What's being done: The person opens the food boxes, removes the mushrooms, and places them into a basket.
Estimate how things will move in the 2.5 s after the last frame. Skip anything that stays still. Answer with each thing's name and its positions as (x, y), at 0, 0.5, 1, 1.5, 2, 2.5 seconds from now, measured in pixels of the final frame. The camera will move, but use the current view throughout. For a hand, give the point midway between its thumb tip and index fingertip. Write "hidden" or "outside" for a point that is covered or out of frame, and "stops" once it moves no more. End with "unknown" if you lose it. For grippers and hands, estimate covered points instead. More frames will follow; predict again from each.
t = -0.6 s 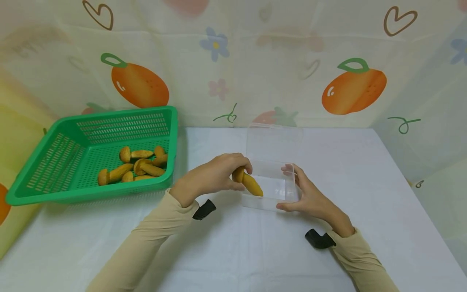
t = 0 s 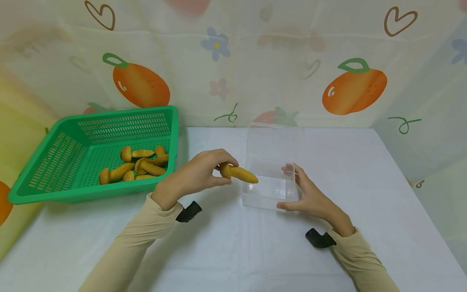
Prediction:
yellow-brown mushroom: (239, 174) (219, 161) (192, 152) (172, 147) (153, 149) (149, 157)
left hand: (229, 176) (209, 164) (184, 156) (164, 151) (146, 153) (142, 159)

